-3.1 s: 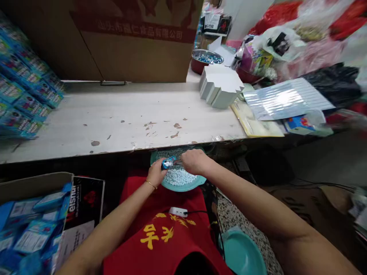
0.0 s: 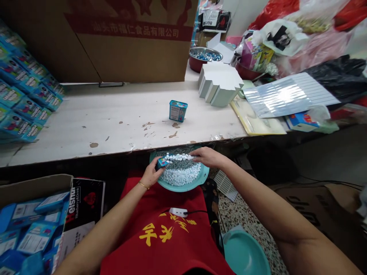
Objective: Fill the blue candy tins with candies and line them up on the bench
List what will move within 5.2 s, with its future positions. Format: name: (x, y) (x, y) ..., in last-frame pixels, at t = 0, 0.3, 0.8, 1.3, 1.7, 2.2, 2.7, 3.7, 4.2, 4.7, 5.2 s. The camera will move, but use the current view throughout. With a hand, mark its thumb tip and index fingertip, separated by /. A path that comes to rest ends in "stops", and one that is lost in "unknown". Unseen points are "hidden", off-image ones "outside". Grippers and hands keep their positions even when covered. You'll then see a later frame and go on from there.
metal candy scoop: (180, 159) (178, 158) (174, 161) (179, 165) (178, 162) (178, 156) (179, 157) (181, 159) (176, 160) (177, 166) (181, 160)
blue candy tin: (163, 163) (168, 163) (171, 167) (156, 162) (153, 160) (167, 160) (170, 163) (161, 160) (169, 162) (156, 160) (159, 160)
left hand: (165, 167)/(163, 158) (165, 169)/(168, 158) (171, 172)/(171, 160) (159, 168)/(155, 160) (157, 165)/(152, 158) (169, 165)/(166, 158) (171, 167)/(169, 160) (163, 164)/(159, 157) (169, 166)/(168, 159) (159, 164)/(154, 157) (160, 164)/(156, 157)

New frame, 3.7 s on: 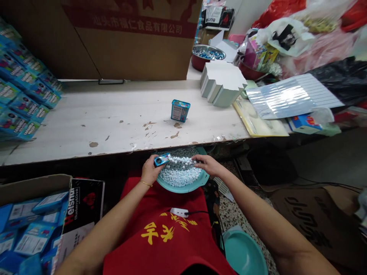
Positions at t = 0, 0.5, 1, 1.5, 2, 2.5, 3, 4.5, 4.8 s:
metal candy scoop: (183, 160) (178, 161) (178, 167) (183, 161) (180, 163) (194, 161) (192, 163) hidden (183, 177)
blue candy tin: (162, 160) (170, 162) (157, 161) (160, 160) (171, 163) (170, 164) (170, 164) (180, 119) (180, 119)
blue candy tin: hidden hidden hidden hidden hidden hidden hidden (44, 211) (10, 214)
left hand: (164, 165)/(160, 158) (170, 167)/(169, 159) (160, 165)/(155, 158) (161, 165)/(157, 158) (171, 168)/(169, 160) (172, 169)/(168, 161) (174, 169)/(169, 161) (54, 215)/(56, 199) (12, 214)/(6, 209)
right hand: (194, 166)/(189, 161) (184, 164)/(185, 163) (182, 169)/(179, 166) (193, 168)/(188, 162) (187, 165)/(186, 164) (207, 164)/(202, 159) (201, 166)/(195, 161) unknown

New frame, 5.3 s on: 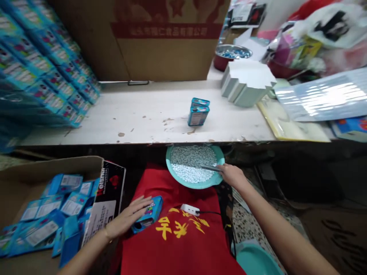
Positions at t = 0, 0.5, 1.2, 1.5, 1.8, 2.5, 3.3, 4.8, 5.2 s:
metal candy scoop: (210, 168) (192, 163) (199, 161) (197, 159) (196, 158) (191, 163) (197, 156) (197, 156) (195, 154)
blue candy tin: (148, 214) (153, 189) (186, 160) (187, 161) (186, 161) (168, 154) (187, 156) (175, 153) (186, 157)
left hand: (146, 212)/(152, 201) (153, 194)/(150, 184) (186, 166)/(185, 157) (187, 166)/(186, 157) (187, 166)/(186, 159) (171, 159)/(167, 152) (186, 162)/(187, 153) (177, 158)/(174, 151) (185, 162)/(186, 153)
right hand: (218, 171)/(215, 167) (191, 165)/(189, 161) (210, 164)/(205, 161) (206, 161)/(204, 161) (202, 157)/(200, 155) (192, 167)/(191, 163) (207, 159)/(203, 157) (206, 162)/(203, 157) (205, 156)/(203, 157)

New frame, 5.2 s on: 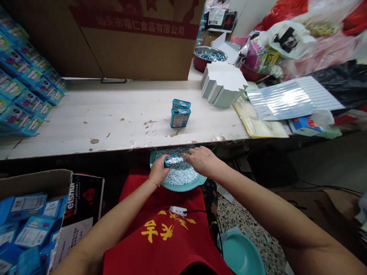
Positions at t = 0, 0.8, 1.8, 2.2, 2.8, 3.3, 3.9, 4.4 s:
metal candy scoop: (178, 159) (173, 165) (178, 161) (188, 158) (180, 164) (177, 164) (183, 171) (178, 167)
blue candy tin: (170, 161) (151, 160) (170, 162) (165, 163) (168, 164) (167, 164) (154, 163) (168, 166)
left hand: (169, 167)/(170, 157) (154, 164)/(150, 157) (168, 168)/(169, 158) (167, 169)/(165, 160) (168, 169)/(167, 160) (168, 169)/(165, 160) (156, 169)/(153, 161) (166, 170)/(167, 162)
right hand: (188, 160)/(186, 160) (174, 168)/(173, 165) (187, 163)/(187, 163) (202, 161)/(197, 157) (193, 166)/(189, 162) (192, 164)/(186, 160) (191, 174)/(187, 170) (189, 169)/(184, 165)

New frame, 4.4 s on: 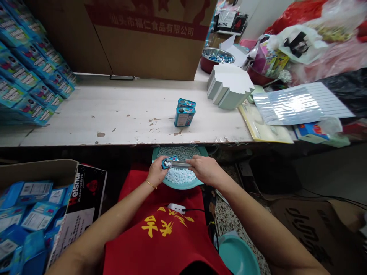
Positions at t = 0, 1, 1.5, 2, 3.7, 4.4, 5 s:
metal candy scoop: (180, 164) (190, 170) (181, 174) (185, 173) (185, 156) (185, 157) (179, 161)
blue candy tin: (170, 163) (185, 124) stops
blue candy tin: hidden hidden (78, 190) (15, 207) (167, 158) (171, 160) (154, 156)
left hand: (168, 167)/(169, 159) (101, 156)/(95, 147) (83, 201)/(80, 180) outside/(42, 186) (168, 163)/(169, 154) (169, 165)/(172, 156) (154, 162)/(150, 153)
right hand: (190, 166)/(186, 163) (198, 177)/(196, 172) (186, 178)/(187, 175) (190, 177)/(189, 175) (196, 162)/(191, 158) (194, 159)/(192, 157) (178, 165)/(176, 161)

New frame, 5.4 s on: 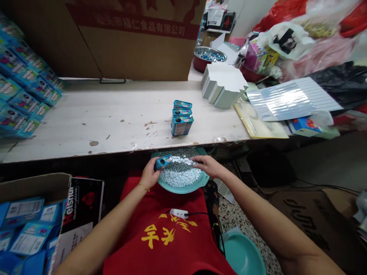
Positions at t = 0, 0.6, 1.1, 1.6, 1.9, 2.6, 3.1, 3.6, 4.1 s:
metal candy scoop: (183, 160) (185, 161) (177, 167) (179, 162) (179, 163) (175, 167) (181, 160) (180, 161) (192, 158)
blue candy tin: (163, 162) (168, 163) (150, 162) (165, 164) (167, 165) (151, 162) (163, 162) (169, 163) (166, 162)
left hand: (161, 169)/(160, 159) (164, 170)/(166, 160) (150, 168)/(146, 159) (162, 170)/(165, 159) (164, 171)/(168, 161) (150, 168)/(147, 160) (160, 169)/(160, 159) (164, 170)/(167, 160) (165, 169)/(163, 158)
right hand: (193, 166)/(188, 162) (194, 163)/(192, 161) (176, 171)/(175, 167) (192, 165)/(187, 161) (188, 164)/(187, 163) (175, 169)/(173, 165) (192, 165)/(187, 162) (187, 163)/(188, 161) (206, 162)/(199, 159)

